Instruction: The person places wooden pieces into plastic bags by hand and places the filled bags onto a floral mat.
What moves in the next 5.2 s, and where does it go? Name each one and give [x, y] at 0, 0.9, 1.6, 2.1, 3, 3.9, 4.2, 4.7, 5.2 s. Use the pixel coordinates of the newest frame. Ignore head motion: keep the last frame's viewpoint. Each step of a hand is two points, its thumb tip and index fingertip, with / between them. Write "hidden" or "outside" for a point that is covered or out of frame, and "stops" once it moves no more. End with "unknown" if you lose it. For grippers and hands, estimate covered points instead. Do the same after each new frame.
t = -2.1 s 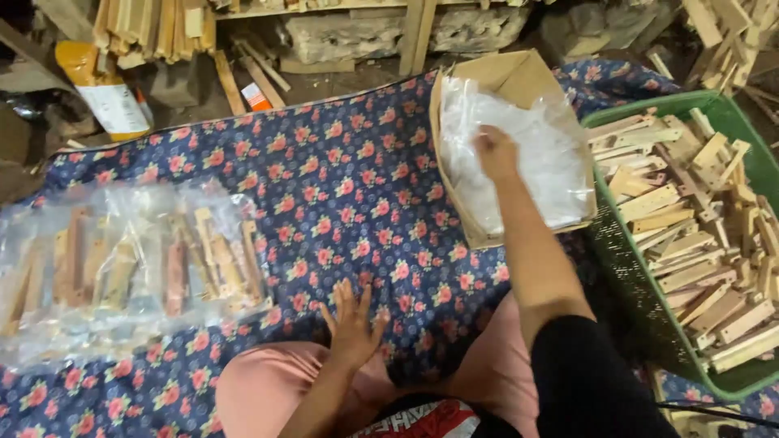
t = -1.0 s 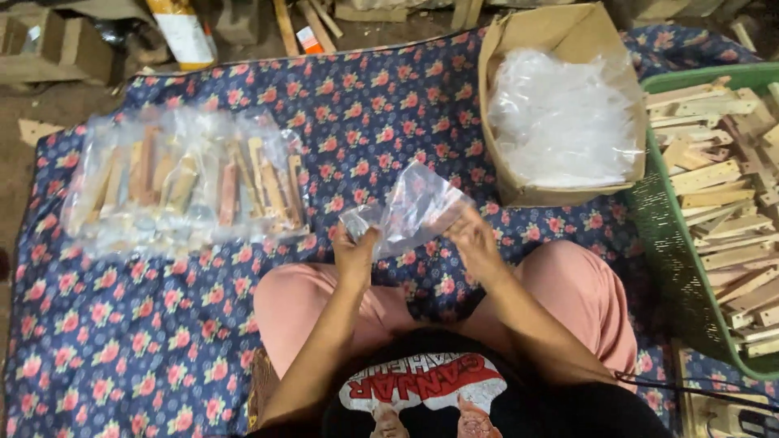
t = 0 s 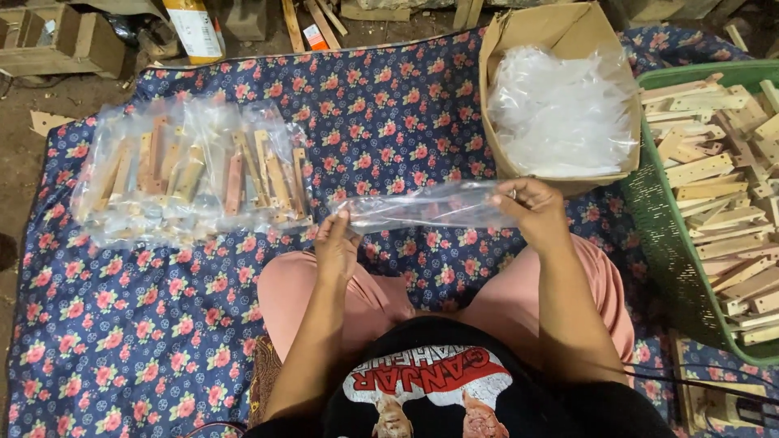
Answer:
clear plastic bag: [424, 207] [401, 222] [402, 228] [406, 228] [450, 195] [456, 205] [447, 205] [435, 200] [440, 195]
pair of wooden pieces: hidden hidden hidden hidden hidden [722, 160] [724, 164] [706, 178] [741, 167]
left hand: [342, 209]/[342, 216] [317, 224]/[321, 217] [327, 235]/[328, 227] [334, 234]/[333, 226] [365, 189]/[371, 194] [404, 195]/[410, 199] [388, 195]/[392, 198] [367, 201]/[376, 206] [374, 195]/[382, 202]
right hand: [492, 200]/[499, 189] [477, 205]/[479, 203] [464, 211]/[467, 223] [481, 202]/[479, 204] [568, 214]/[577, 168] [690, 170]/[692, 185] [687, 186]/[704, 190] [680, 200]/[693, 210] [731, 172]/[739, 187]

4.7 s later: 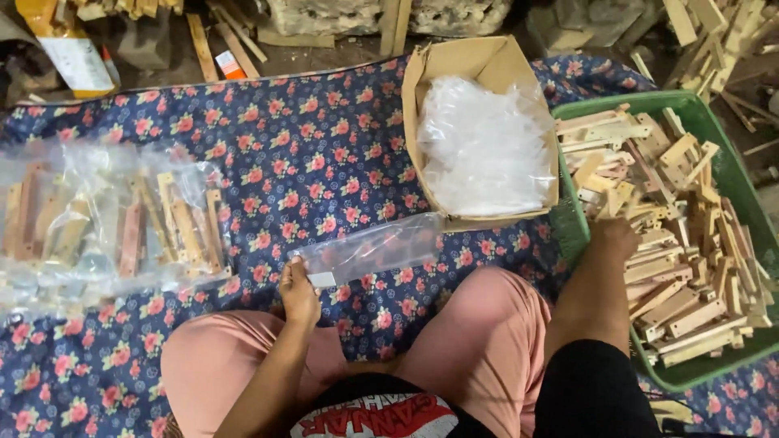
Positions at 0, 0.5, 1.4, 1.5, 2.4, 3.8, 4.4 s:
clear plastic bag: [368, 249] [373, 243] [367, 262] [361, 262] [311, 290] [320, 307] [324, 306]
pair of wooden pieces: [615, 204] [640, 196] [442, 248] [435, 249] [380, 275] [378, 293] [390, 269]
left hand: [294, 258]/[305, 263] [303, 250]/[312, 257] [311, 257]/[318, 259] [322, 258]/[330, 260] [300, 293]/[304, 292] [353, 318]/[355, 314] [311, 304]/[318, 301]
right hand: [595, 225]/[607, 233] [633, 201]/[641, 213] [409, 257]/[423, 262] [400, 259]/[416, 260] [377, 297]/[387, 297] [375, 298]/[389, 296] [380, 281]/[370, 274]

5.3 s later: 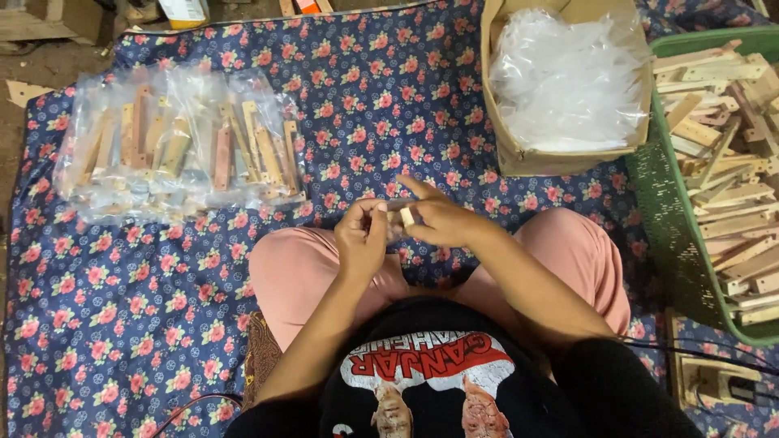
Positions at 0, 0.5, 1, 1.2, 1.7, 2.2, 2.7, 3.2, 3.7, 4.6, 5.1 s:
clear plastic bag: [392, 221] [387, 224] [350, 202] [372, 199] [418, 225] [414, 223] [427, 232] [397, 187] [404, 231] [355, 183] [311, 137]
pair of wooden pieces: [407, 219] [386, 222] [370, 229] [383, 227] [413, 236] [410, 233] [415, 246] [396, 222] [409, 241] [358, 192] [325, 171]
left hand: [383, 208]/[390, 207] [373, 205]/[378, 203] [321, 236]/[302, 172] [409, 255]/[396, 239] [409, 281]/[411, 270] [400, 289]/[399, 273] [394, 286]/[393, 273] [400, 267]/[390, 254] [412, 257]/[404, 245] [341, 201]/[339, 193] [340, 221]/[341, 201]
right hand: [412, 230]/[414, 222] [398, 212]/[403, 224] [360, 225]/[370, 217] [346, 186]/[360, 181] [424, 189]/[373, 112] [450, 192]/[433, 171] [452, 157]/[439, 148] [481, 126]/[468, 109] [406, 216]/[394, 210] [351, 206]/[358, 183] [298, 77]/[296, 82]

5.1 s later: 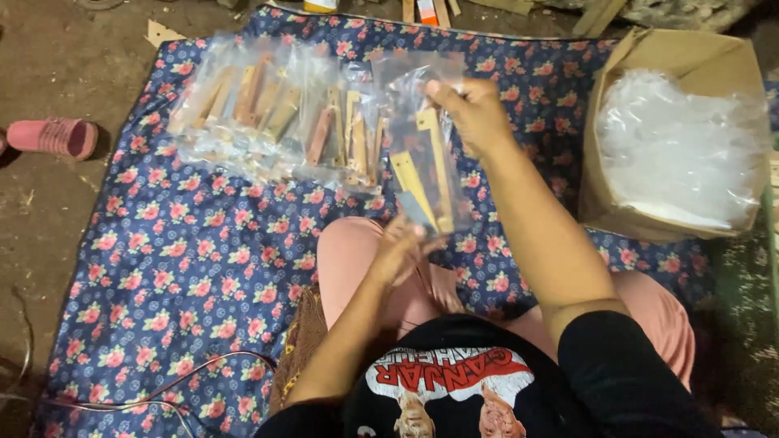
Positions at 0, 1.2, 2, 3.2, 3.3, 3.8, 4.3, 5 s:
clear plastic bag: [420, 146] [330, 119] [323, 109] stops
pair of wooden pieces: [424, 180] [335, 129] [323, 119] stops
clear plastic bag: hidden hidden hidden [480, 276] [491, 259] [506, 239] [541, 208] [575, 233]
left hand: [419, 230]/[423, 211] [359, 148]/[331, 122] [495, 251]/[484, 206] [475, 260]/[473, 247] [471, 254]/[472, 234] [492, 211]/[493, 203] [512, 204]/[508, 198] [556, 232]/[560, 208]
right hand: [434, 90]/[428, 93] [461, 202]/[462, 190] [743, 179]/[747, 178] [492, 268]/[489, 257] [517, 266]/[516, 248] [681, 257]/[702, 246] outside [750, 259]/[751, 271]

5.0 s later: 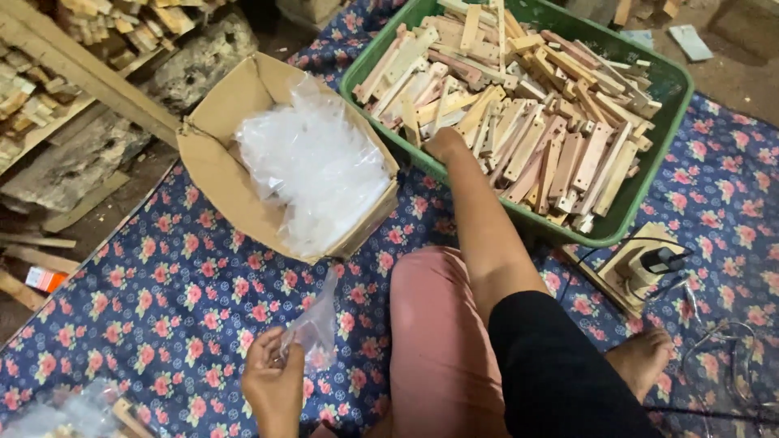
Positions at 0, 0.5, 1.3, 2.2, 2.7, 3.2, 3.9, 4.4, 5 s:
clear plastic bag: [313, 326] [323, 350] [290, 366] [273, 435] [290, 425] outside outside outside outside
pair of wooden pieces: [424, 116] [407, 126] [422, 111] [350, 431] [344, 399] outside outside outside outside
left hand: [299, 350]/[280, 330] [285, 369]/[278, 356] [242, 382]/[241, 374] [281, 435]/[278, 428] [318, 425]/[316, 418] [250, 425]/[260, 415] outside outside outside
right hand: [429, 147]/[441, 148] [425, 149]/[420, 139] [432, 132]/[432, 121] [394, 415]/[373, 400] [349, 389]/[337, 381] outside/[249, 434] outside outside/[218, 433] outside

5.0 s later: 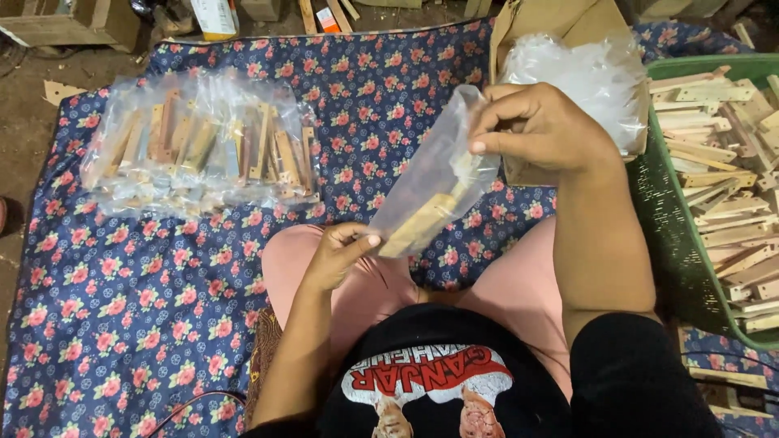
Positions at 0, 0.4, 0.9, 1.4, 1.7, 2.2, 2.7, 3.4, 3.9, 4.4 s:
clear plastic bag: [436, 180] [429, 196] [436, 205] [437, 223] [446, 210] [419, 215] [400, 214] [224, 127] [231, 113] [225, 120]
pair of wooden pieces: [428, 213] [429, 223] [423, 230] [438, 239] [438, 239] [420, 242] [399, 237] [224, 154] [219, 129] [220, 137]
left hand: [375, 241]/[380, 235] [383, 254]/[388, 240] [425, 272]/[431, 254] [431, 267]/[434, 232] [443, 270]/[441, 253] [419, 266]/[412, 259] [396, 275]/[393, 268] [204, 196]/[209, 191] [221, 163]/[184, 164] [245, 154]/[214, 149]
right hand: [479, 152]/[477, 148] [460, 173]/[446, 149] [466, 187]/[472, 184] [411, 202]/[398, 194] [437, 112]/[440, 108] [417, 165]/[424, 151] [373, 147]/[378, 147] [199, 2]/[199, 1] [241, 172]/[221, 159] [400, 154]/[393, 139]

